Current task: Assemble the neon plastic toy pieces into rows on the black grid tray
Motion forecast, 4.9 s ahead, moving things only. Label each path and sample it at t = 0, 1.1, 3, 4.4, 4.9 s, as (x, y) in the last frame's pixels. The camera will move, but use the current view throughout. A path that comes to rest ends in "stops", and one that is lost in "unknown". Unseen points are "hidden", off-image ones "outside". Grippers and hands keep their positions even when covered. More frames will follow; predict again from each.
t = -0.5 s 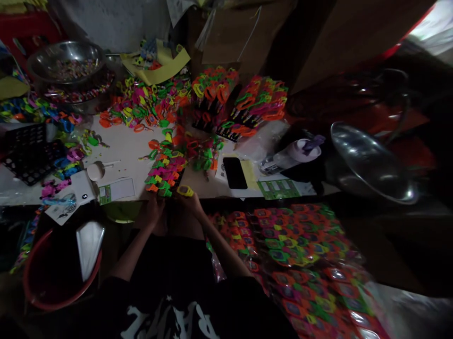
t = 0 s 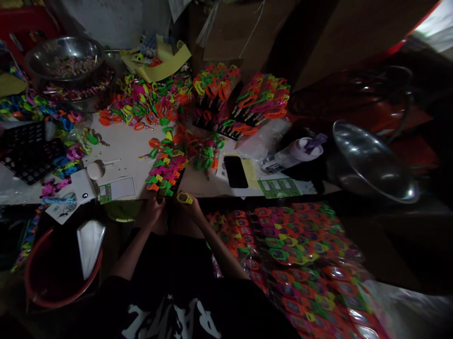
yellow plastic toy piece: (185, 198) (162, 197) hidden hidden hidden
green plastic toy piece: hidden hidden hidden (172, 192) (158, 191)

